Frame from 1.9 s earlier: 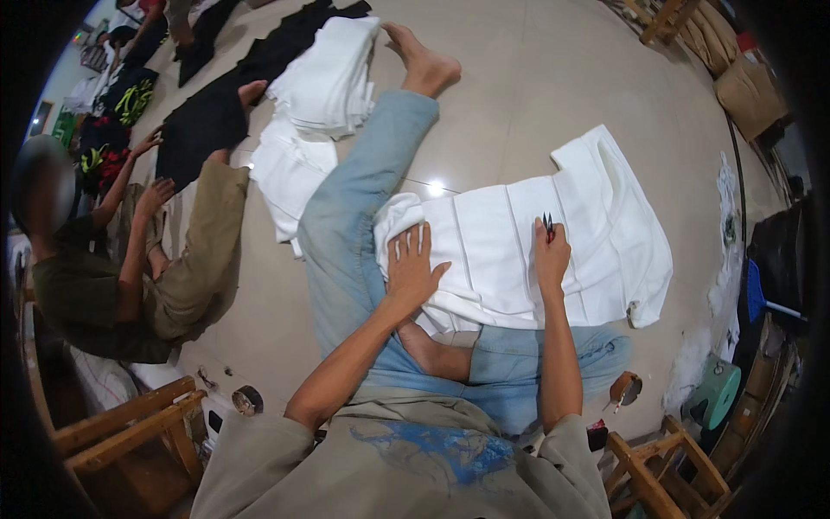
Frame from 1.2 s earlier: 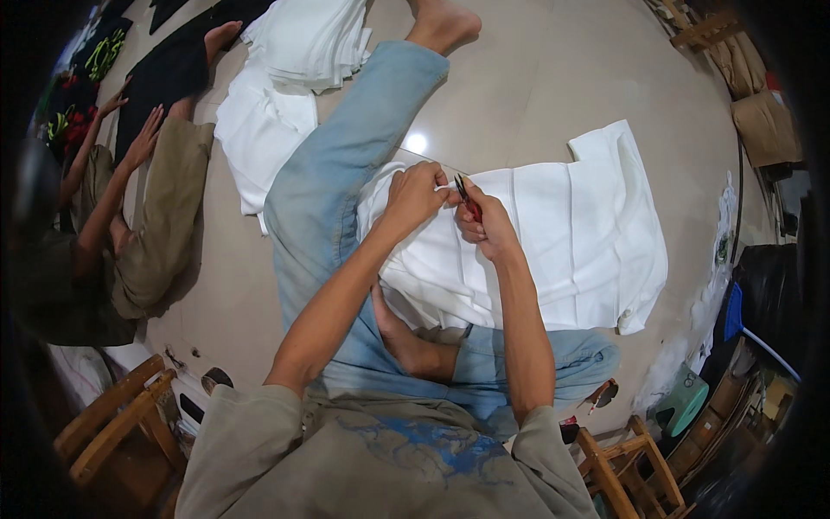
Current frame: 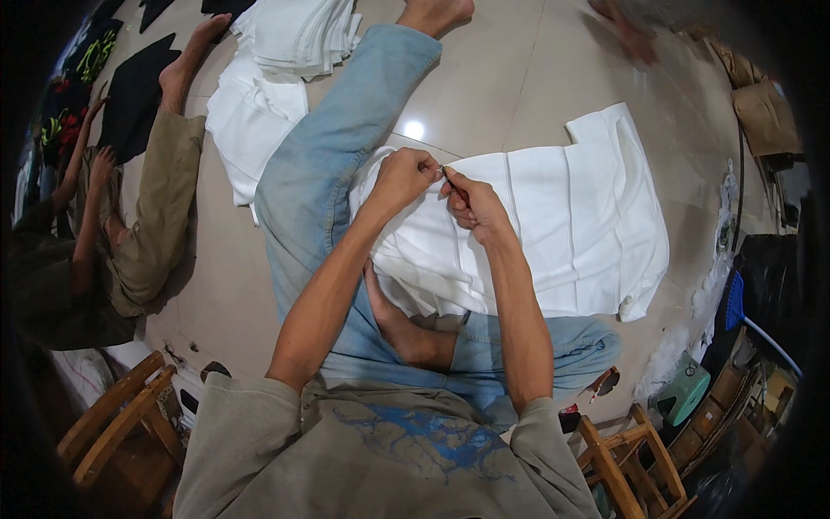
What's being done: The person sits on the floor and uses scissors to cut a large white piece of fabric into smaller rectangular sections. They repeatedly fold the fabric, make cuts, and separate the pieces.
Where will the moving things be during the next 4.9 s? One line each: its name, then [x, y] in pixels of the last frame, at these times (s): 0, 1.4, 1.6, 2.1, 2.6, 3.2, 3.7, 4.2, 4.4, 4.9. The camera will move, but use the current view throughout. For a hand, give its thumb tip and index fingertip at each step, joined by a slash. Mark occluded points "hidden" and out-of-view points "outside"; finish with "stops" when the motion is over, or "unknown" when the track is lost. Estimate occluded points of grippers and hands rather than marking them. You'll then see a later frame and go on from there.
long white fabric strip: [532, 227] [519, 251] [520, 250] [518, 236] [544, 209] [525, 228] [533, 235] [534, 238] [535, 241] [543, 237]
red-handled thread snips: [456, 187] [514, 180] [516, 178] [553, 187] [585, 205] [498, 245] [514, 203] [503, 204] [489, 196] [488, 181]
left hand: [436, 175]/[432, 173] [494, 162]/[491, 158] [495, 161]/[494, 157] [495, 164]/[491, 162] [534, 230]/[537, 188] [420, 246]/[423, 211] [481, 181]/[475, 173] [471, 166]/[461, 167] stops
right hand: [451, 166]/[444, 193] [515, 159]/[500, 184] [515, 156]/[503, 180] [562, 168]/[539, 179] [580, 197]/[588, 196] [487, 238]/[496, 233] [505, 198]/[502, 198] [491, 198]/[493, 200] [476, 196]/[488, 200] [483, 185]/[494, 191]

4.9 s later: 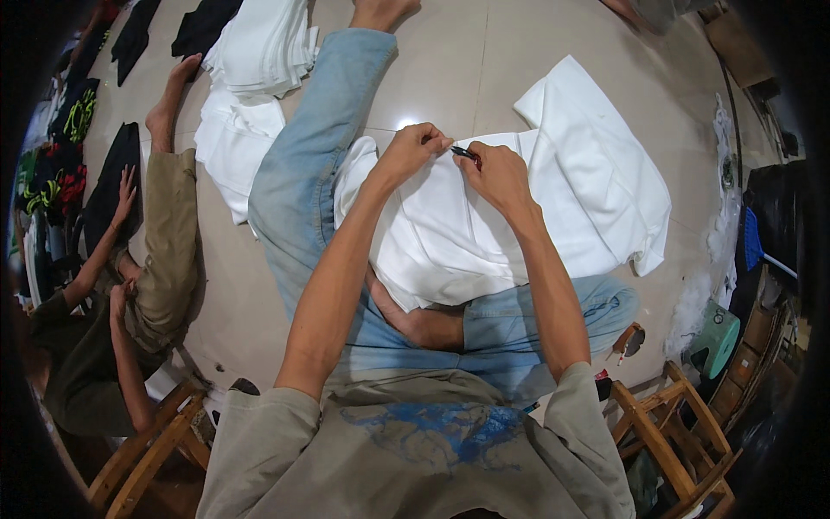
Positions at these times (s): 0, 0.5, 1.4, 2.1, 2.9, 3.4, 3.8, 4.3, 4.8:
long white fabric strip: [537, 201] [537, 198] [537, 203] [482, 208] [529, 204] [533, 206] [532, 204] [533, 204] [500, 215]
red-handled thread snips: [467, 154] [467, 155] [487, 180] [507, 172] [482, 170] [475, 173] [471, 169] [472, 167] [525, 178]
left hand: [449, 141]/[444, 148] [449, 141]/[444, 149] [448, 137]/[450, 146] [291, 379]/[274, 348] [466, 164]/[448, 152] [451, 154]/[448, 145] [448, 152]/[444, 145] [449, 154]/[447, 150] [461, 154]/[450, 148]
right hand: [462, 159]/[475, 164] [460, 158]/[475, 164] [476, 179]/[488, 188] [499, 171]/[497, 180] [484, 147]/[464, 166] [474, 151]/[457, 173] [469, 150]/[456, 174] [467, 147]/[459, 170] [531, 156]/[510, 173]

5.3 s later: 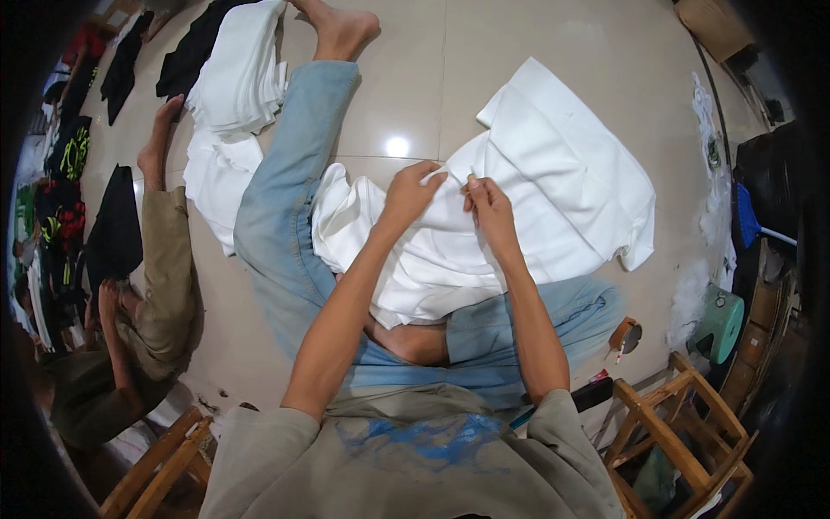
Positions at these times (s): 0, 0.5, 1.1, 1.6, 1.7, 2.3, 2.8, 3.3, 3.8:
long white fabric strip: [467, 234] [472, 241] [473, 243] [471, 241] [471, 241] [474, 238] [507, 213] [475, 204] [481, 207]
red-handled thread snips: [472, 182] [445, 188] [439, 187] [438, 185] [437, 185] [433, 181] [579, 155] [521, 214] [591, 173]
left hand: [443, 176]/[438, 169] [420, 182]/[424, 180] [418, 180]/[423, 178] [420, 181]/[423, 177] [420, 182]/[422, 177] [421, 184]/[424, 179] [483, 223]/[469, 182] [379, 174]/[377, 152] [423, 198]/[388, 164]
right hand: [474, 176]/[463, 195] [439, 168]/[433, 198] [433, 170]/[431, 199] [433, 168]/[431, 199] [433, 169]/[432, 200] [423, 168]/[434, 194] [560, 144]/[571, 162] [504, 217]/[527, 203] [581, 175]/[593, 173]

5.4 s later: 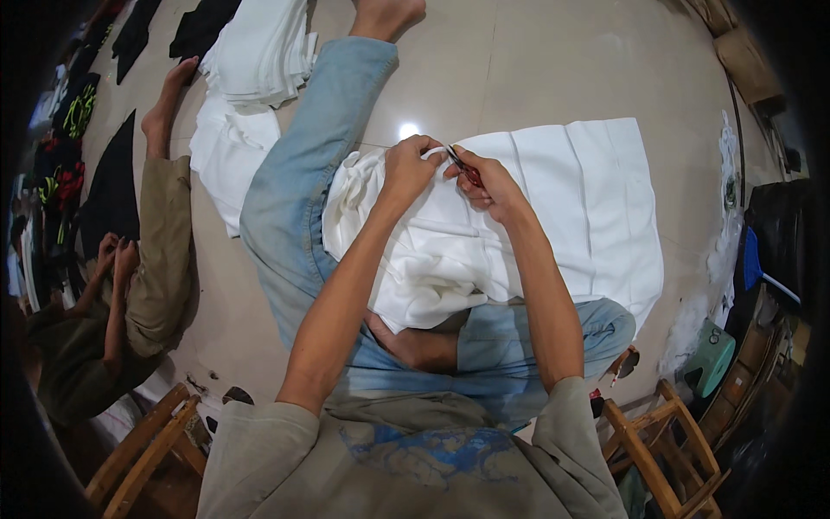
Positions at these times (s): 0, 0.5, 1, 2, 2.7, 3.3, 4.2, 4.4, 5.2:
long white fabric strip: [490, 234] [490, 237] [490, 236] [507, 227] [506, 229] [510, 218] [529, 211] [504, 208] [486, 210]
red-handled thread snips: [466, 169] [466, 168] [476, 161] [522, 152] [537, 157] [644, 210] [672, 229] [676, 232] [536, 164]
left hand: [442, 154]/[436, 148] [441, 154]/[435, 147] [450, 161]/[441, 154] [498, 139]/[493, 133] [499, 150]/[497, 143] [487, 221]/[487, 175] [398, 255]/[401, 192] [417, 243]/[411, 192] [483, 162]/[464, 129]
right hand: [462, 147]/[454, 178] [459, 147]/[452, 177] [474, 141]/[463, 165] [519, 132]/[506, 156] [542, 134]/[530, 159] [625, 198]/[644, 206] [726, 228]/[714, 237] [670, 221]/[676, 234] [542, 143]/[518, 162]

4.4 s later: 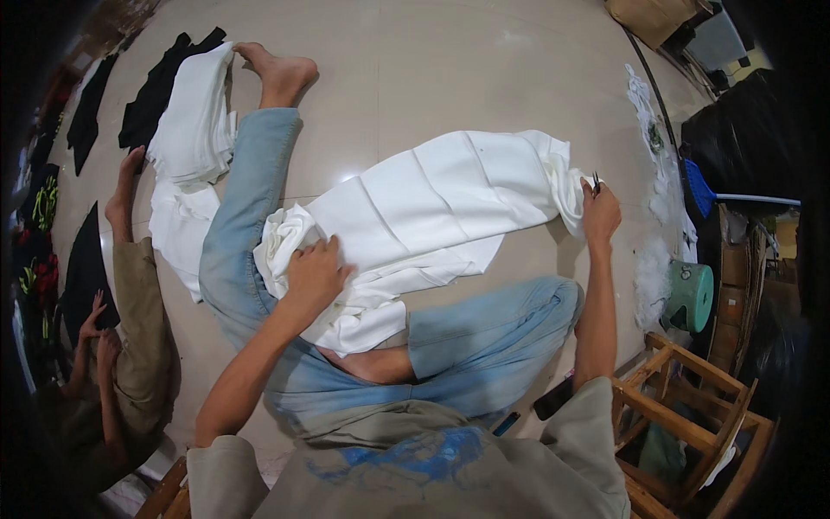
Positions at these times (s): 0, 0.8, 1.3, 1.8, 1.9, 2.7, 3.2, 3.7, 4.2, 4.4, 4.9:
long white fabric strip: [415, 221] [402, 228] [402, 238] [403, 241] [403, 242] [403, 228] [425, 231] [425, 231] [425, 232] [440, 228] [407, 221]
red-handled thread snips: [595, 186] [431, 174] [395, 189] [391, 187] [392, 188] [437, 180] [448, 167] [445, 167] [439, 162] [478, 165] [560, 178]
left hand: [348, 273]/[333, 230] [387, 187]/[365, 164] [376, 178]/[372, 175] [373, 178]/[370, 178] [373, 179]/[371, 177] [390, 172]/[382, 172] [428, 156]/[423, 156] [426, 157]/[422, 158] [430, 164]/[424, 162] [449, 173]/[431, 143] [375, 259]/[361, 206]
right hand: [584, 179]/[596, 189] [429, 153]/[416, 178] [389, 171]/[380, 195] [386, 170]/[377, 195] [385, 170]/[378, 195] [433, 157]/[416, 174] [443, 151]/[432, 171] [436, 150]/[430, 170] [437, 149]/[437, 169] [509, 143]/[507, 165] [541, 172]/[560, 173]

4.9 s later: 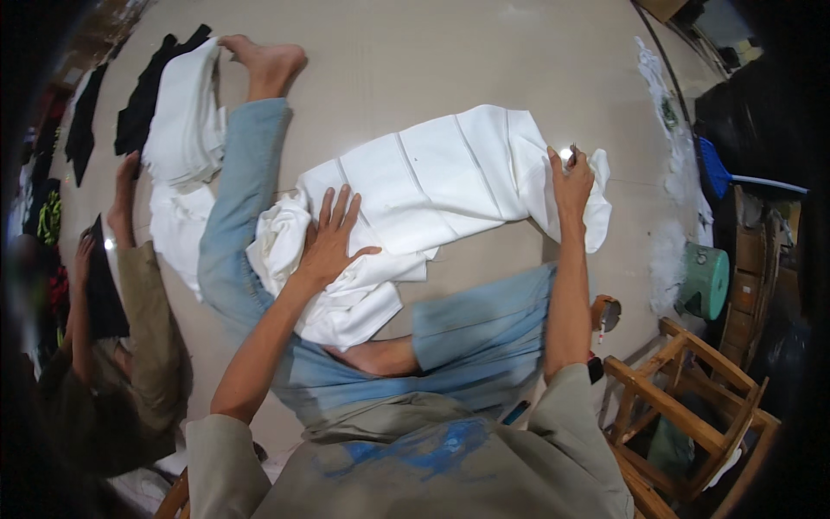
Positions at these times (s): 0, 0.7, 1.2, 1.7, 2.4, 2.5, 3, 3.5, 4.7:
long white fabric strip: [409, 208] [392, 215] [412, 177] [423, 195] [431, 213] [425, 224] [412, 228] [404, 241] [418, 252]
red-handled thread snips: [571, 158] [514, 183] [393, 196] [630, 204] [534, 171] [475, 156] [461, 167] [430, 197] [426, 193]
left hand: [377, 249]/[359, 195] [394, 250]/[362, 184] [390, 246]/[360, 181] [408, 276]/[399, 224] [429, 256]/[441, 216] [421, 185]/[404, 147] [387, 192]/[361, 166] [365, 212]/[350, 193] [399, 189]/[403, 183]
right hand: [550, 152]/[570, 152] [495, 182]/[516, 185] [385, 202]/[396, 194] [614, 186]/[631, 180] [520, 160]/[515, 156] [459, 150]/[457, 146] [454, 171]/[461, 153] [424, 201]/[430, 180] [420, 176]/[414, 204]

